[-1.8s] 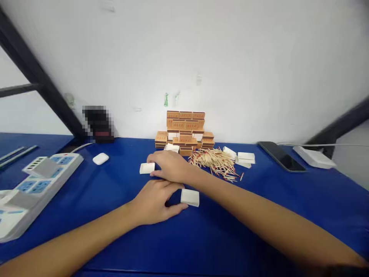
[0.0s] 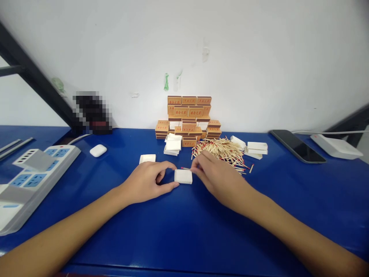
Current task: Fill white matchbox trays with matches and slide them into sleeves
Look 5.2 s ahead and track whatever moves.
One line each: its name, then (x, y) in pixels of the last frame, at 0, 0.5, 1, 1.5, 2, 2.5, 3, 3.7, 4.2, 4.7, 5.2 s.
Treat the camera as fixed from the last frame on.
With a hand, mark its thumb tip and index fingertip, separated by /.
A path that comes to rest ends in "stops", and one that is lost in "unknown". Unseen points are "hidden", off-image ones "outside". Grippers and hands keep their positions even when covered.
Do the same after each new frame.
left hand: (176, 184)/(176, 172) (170, 171)/(169, 157) (213, 214)/(210, 219) (206, 221)/(204, 219) (203, 220)/(203, 217) (202, 220)/(202, 216) (200, 225)/(201, 220) stops
right hand: (195, 168)/(196, 171) (237, 166)/(236, 166) (243, 178)/(247, 182) (217, 159)/(213, 161) (214, 163)/(214, 167) (206, 171)/(210, 174) (199, 153)/(204, 159) (209, 168)/(211, 173) (209, 158)/(208, 160) (209, 156)/(207, 159) (206, 157)/(204, 160)

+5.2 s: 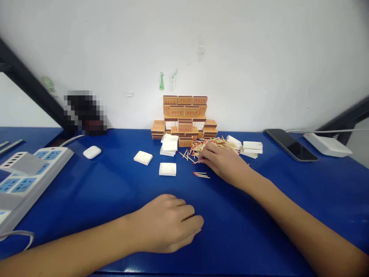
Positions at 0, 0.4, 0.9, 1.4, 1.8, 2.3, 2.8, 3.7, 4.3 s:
left hand: (198, 228)/(199, 223) (197, 228)/(199, 222) (197, 227)/(197, 222) (195, 228)/(196, 222) (196, 229)/(198, 223) (198, 229)/(199, 223) (196, 228)/(198, 222) (194, 228)/(196, 221) (191, 232)/(190, 226)
right hand: (202, 158)/(200, 162) (205, 166)/(206, 170) (199, 176)/(205, 179) (203, 160)/(206, 163) (205, 158)/(207, 162) (206, 161)/(208, 164) (201, 161)/(203, 165) (195, 159)/(199, 166) (195, 163)/(197, 167)

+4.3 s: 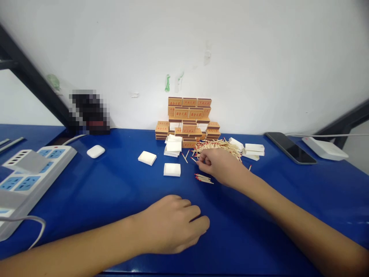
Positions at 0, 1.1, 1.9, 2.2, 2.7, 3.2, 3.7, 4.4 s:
right hand: (202, 164)/(204, 168) (210, 175)/(215, 181) (220, 166)/(219, 168) (220, 170)/(214, 175) (214, 172)/(216, 177) (208, 159)/(207, 160) (213, 169)/(214, 172) (192, 163)/(192, 167)

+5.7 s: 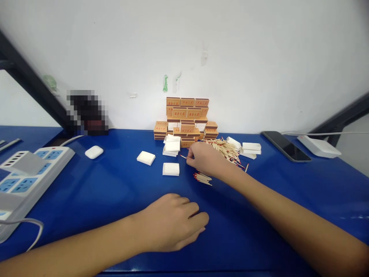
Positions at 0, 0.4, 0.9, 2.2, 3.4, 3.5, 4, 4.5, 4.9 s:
left hand: (202, 228)/(201, 221) (203, 226)/(202, 219) (203, 225)/(204, 218) (204, 216)/(204, 196) (200, 219)/(199, 204) stops
right hand: (192, 159)/(192, 162) (204, 160)/(207, 165) (202, 152)/(201, 154) (208, 173)/(206, 174) (210, 150)/(208, 152) (211, 150)/(210, 152) (212, 169)/(213, 173) (210, 168)/(218, 171) (205, 171)/(208, 173)

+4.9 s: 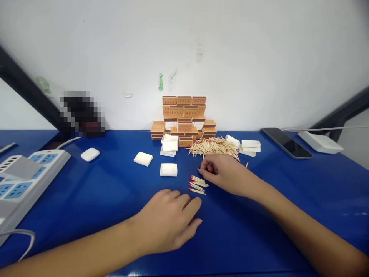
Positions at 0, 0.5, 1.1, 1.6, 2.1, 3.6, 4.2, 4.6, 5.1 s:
right hand: (201, 171)/(205, 174) (203, 158)/(211, 162) (202, 162)/(203, 165) (199, 153)/(198, 155) (202, 151)/(202, 153) (197, 173)/(201, 176) (195, 148)/(195, 148) (198, 143)/(198, 145) (199, 163)/(203, 166)

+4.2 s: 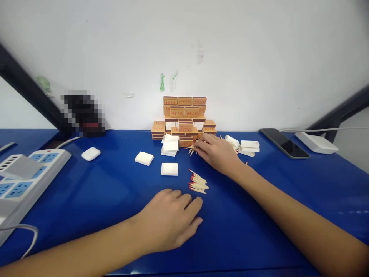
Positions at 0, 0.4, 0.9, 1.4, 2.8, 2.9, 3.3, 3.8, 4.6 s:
right hand: (196, 147)/(196, 148) (200, 143)/(200, 144) (201, 162)/(205, 165) (201, 168)/(206, 170) (206, 156)/(208, 158) (204, 155)/(207, 158) (194, 152)/(194, 151) (201, 150)/(200, 153) (199, 188)/(206, 181)

